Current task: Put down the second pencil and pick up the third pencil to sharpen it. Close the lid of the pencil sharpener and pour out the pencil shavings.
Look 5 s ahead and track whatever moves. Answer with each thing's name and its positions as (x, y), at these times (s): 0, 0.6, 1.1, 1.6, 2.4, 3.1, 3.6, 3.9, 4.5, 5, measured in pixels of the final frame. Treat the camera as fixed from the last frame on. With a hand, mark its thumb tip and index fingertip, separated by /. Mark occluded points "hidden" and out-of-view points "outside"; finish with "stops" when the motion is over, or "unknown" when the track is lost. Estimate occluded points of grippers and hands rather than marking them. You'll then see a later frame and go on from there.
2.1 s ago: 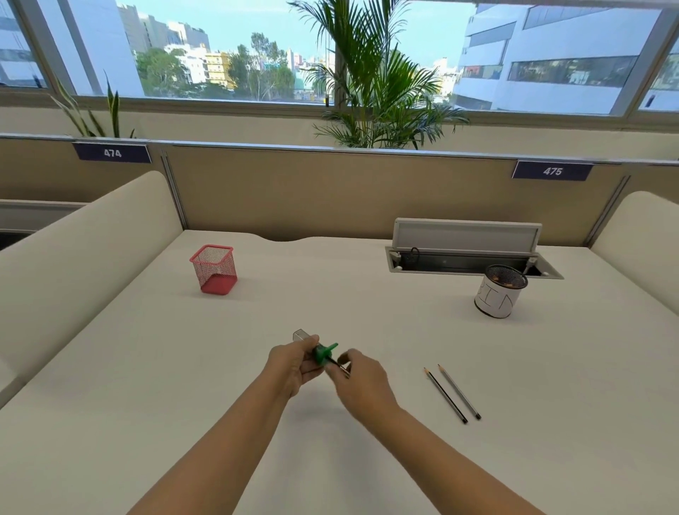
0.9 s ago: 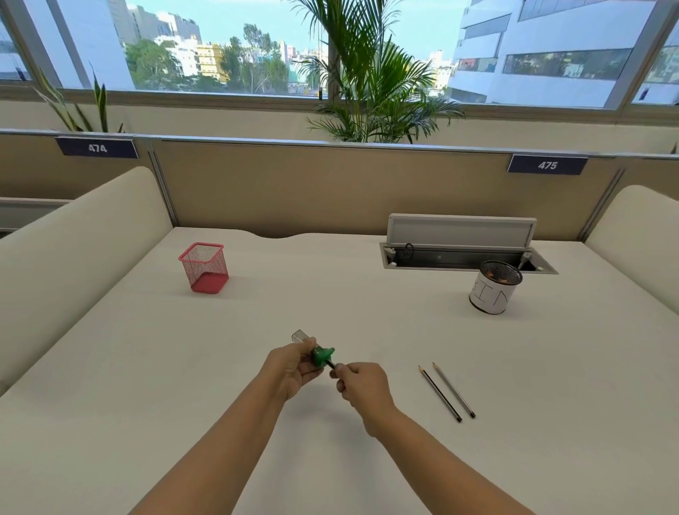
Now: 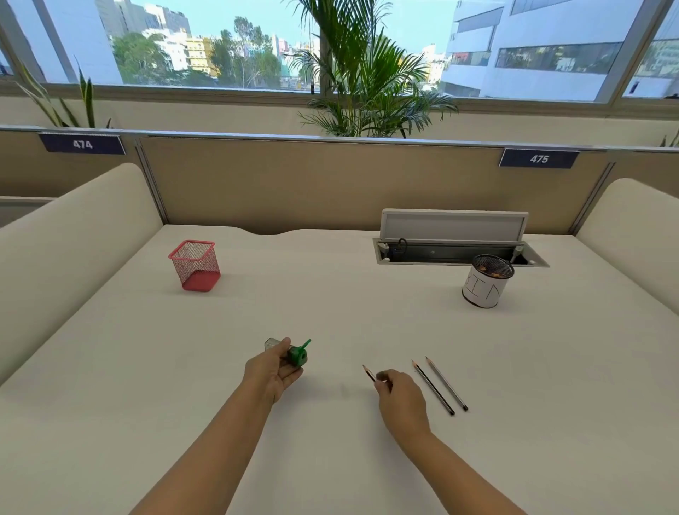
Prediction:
green pencil sharpener top: (298, 356) (306, 361) (314, 359) (358, 360) (373, 361) (383, 357) (394, 347) (395, 354) (388, 371) (377, 357)
clear sharpener shavings container: (275, 346) (282, 350) (289, 348) (334, 348) hidden hidden hidden hidden hidden hidden
black striped pencil: (380, 383) (387, 392) (391, 401) stops
left hand: (293, 343)/(294, 351) (301, 348)/(301, 356) (309, 347)/(309, 354) (351, 345)/(355, 355) (367, 350)/(371, 358) (376, 356)/(358, 341) (398, 361)/(400, 355) (400, 370)/(405, 375) (398, 372)/(403, 368) (390, 368)/(389, 366)
right hand: (382, 378)/(378, 375) (388, 385)/(385, 390) (442, 343)/(425, 341) (357, 373)/(367, 330) (379, 362)/(377, 363) (373, 359)/(377, 346) (383, 354)/(395, 345) (383, 365)/(396, 357) (374, 368)/(390, 359) (369, 366)/(374, 353)

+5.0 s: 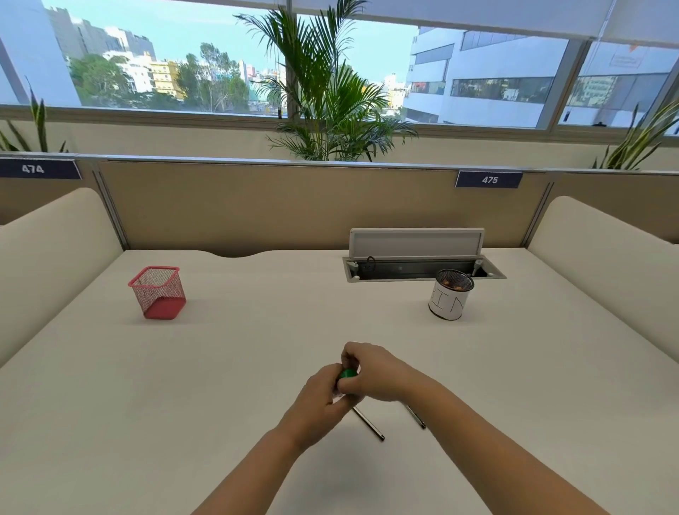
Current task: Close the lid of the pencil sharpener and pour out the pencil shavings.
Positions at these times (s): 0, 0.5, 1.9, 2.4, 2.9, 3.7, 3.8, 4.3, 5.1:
green pencil sharpener top: (347, 376) (335, 377) (338, 345) (340, 344) (329, 338) (329, 331) (328, 328) (332, 309) (347, 307)
left hand: (360, 385)/(359, 384) (345, 386)/(349, 376) (336, 356)/(338, 368) (337, 368)/(347, 371) (346, 347)/(349, 355) (340, 340)/(350, 335) (340, 337)/(349, 332) (343, 325)/(349, 310) (355, 328)/(355, 306)
right hand: (339, 385)/(344, 372) (334, 378)/(336, 370) (323, 329)/(339, 350) (326, 334)/(341, 350) (335, 326)/(320, 327) (334, 323)/(317, 325) (333, 321)/(316, 321) (337, 304)/(320, 297) (359, 296)/(337, 295)

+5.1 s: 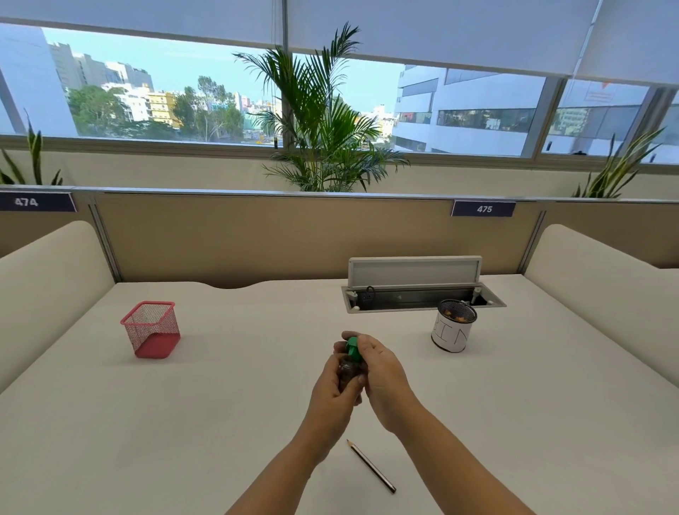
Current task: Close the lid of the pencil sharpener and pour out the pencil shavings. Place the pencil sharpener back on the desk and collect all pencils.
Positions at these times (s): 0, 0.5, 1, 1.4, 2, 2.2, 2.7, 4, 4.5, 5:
green pencil sharpener top: (353, 348) (360, 360) (447, 328) (496, 290) (488, 292) (487, 293) (482, 293) (461, 302) (487, 291) (487, 299)
clear sharpener shavings container: (349, 370) (353, 380) (437, 348) (449, 305) (457, 300) (462, 295) (461, 288) (454, 290) (456, 290) (463, 304)
left hand: (362, 371)/(362, 347) (366, 383)/(369, 361) (447, 354)/(450, 342) (456, 318)/(444, 301) (458, 299)/(451, 283) (463, 295)/(456, 286) (465, 290)/(462, 269) (456, 288)/(449, 276) (448, 291)/(448, 293) (454, 308)/(456, 309)
right hand: (365, 336)/(343, 335) (370, 349)/(348, 343) (456, 322)/(437, 318) (499, 286)/(490, 283) (491, 287)/(481, 286) (492, 287)/(481, 286) (488, 286)/(475, 286) (458, 301)/(455, 290) (489, 287)/(479, 289) (489, 292)/(479, 297)

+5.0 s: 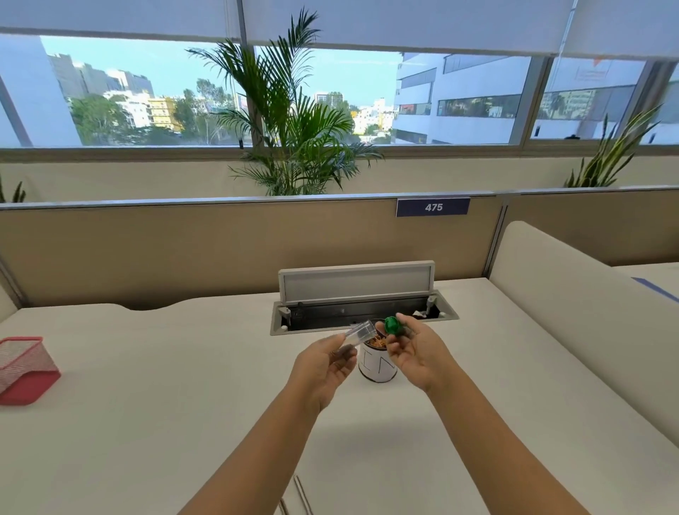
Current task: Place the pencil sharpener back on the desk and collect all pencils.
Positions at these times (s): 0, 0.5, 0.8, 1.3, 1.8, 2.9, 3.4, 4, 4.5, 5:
green pencil sharpener top: (393, 326) (312, 365) (266, 393) (214, 440) (207, 445) (230, 419) (229, 404) (228, 409) (226, 428) (232, 429)
clear sharpener shavings container: (359, 334) (290, 374) (249, 393) (194, 437) (190, 444) (215, 428) (227, 430) (225, 441) (223, 444) (222, 439)
left hand: (345, 340)/(351, 341) (275, 373)/(279, 372) (236, 388)/(240, 385) (194, 419)/(198, 431) (186, 447)/(192, 433) (207, 432)/(215, 431) (233, 440)/(244, 433) (233, 438)/(247, 434) (231, 435)/(242, 447) (234, 434)/(241, 436)
right hand: (394, 317)/(384, 323) (316, 358)/(319, 351) (273, 396)/(275, 376) (225, 449)/(220, 420) (221, 454)/(224, 421) (239, 407)/(250, 386) (230, 408)/(233, 387) (230, 405)/(230, 395) (234, 422)/(227, 412) (243, 424)/(234, 421)

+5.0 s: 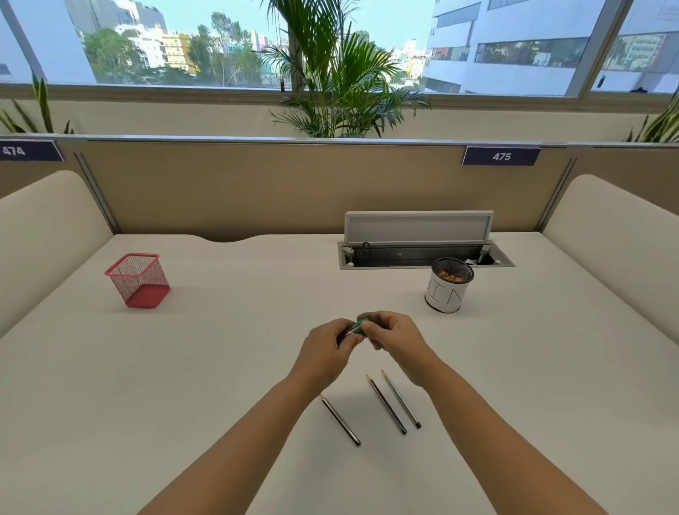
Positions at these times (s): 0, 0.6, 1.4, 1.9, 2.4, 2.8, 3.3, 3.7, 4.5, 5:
green pencil sharpener top: (362, 324) (358, 340) (409, 318) stops
clear sharpener shavings container: (351, 331) (350, 342) (393, 311) stops
black striped pencil: (339, 420) (339, 420) (339, 420) (339, 420) (339, 420) (339, 420) (339, 420) (339, 420) (338, 407) (315, 383)
black striped pencil: (386, 404) (386, 404) (386, 404) (386, 404) (386, 404) (386, 404) (386, 404) (378, 395) (341, 403) (320, 381)
grey striped pencil: (401, 399) (401, 399) (401, 399) (401, 399) (401, 399) (396, 393) (402, 374) (388, 386) (344, 399) (326, 377)
left hand: (360, 329)/(362, 332) (354, 342)/(356, 337) (318, 362)/(317, 349) (314, 366)/(315, 353) (312, 373)/(314, 362) (314, 383)/(318, 370) (300, 394)/(291, 371) (300, 394)/(291, 373) (299, 399)/(290, 379) (318, 379)/(325, 373)
right hand: (363, 324)/(355, 321) (355, 328)/(353, 339) (404, 322)/(412, 314) (400, 321)/(409, 317) (406, 340)/(411, 333) (392, 389)/(401, 388) (402, 371)/(401, 373) (380, 393)/(388, 402) (335, 406)/(348, 414) (315, 384)/(315, 392)

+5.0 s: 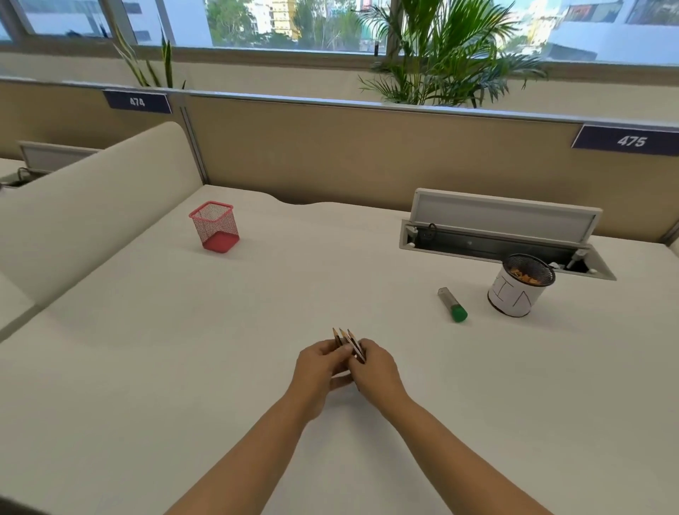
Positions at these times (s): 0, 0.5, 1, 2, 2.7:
black striped pencil: (348, 351) (317, 334) (217, 285) (205, 212) (202, 224)
black striped pencil: (353, 350) (322, 336) (221, 287) (207, 213) (206, 225)
grey striped pencil: (359, 348) (328, 336) (227, 287) (211, 214) (210, 226)
left hand: (351, 348)/(359, 345) (315, 318)/(324, 317) (216, 268)/(230, 269) (198, 298)/(202, 290) (197, 298)/(203, 293)
right hand: (348, 352)/(347, 360) (317, 320)/(306, 329) (216, 279)/(216, 282) (207, 205)/(207, 213) (216, 206)/(211, 206)

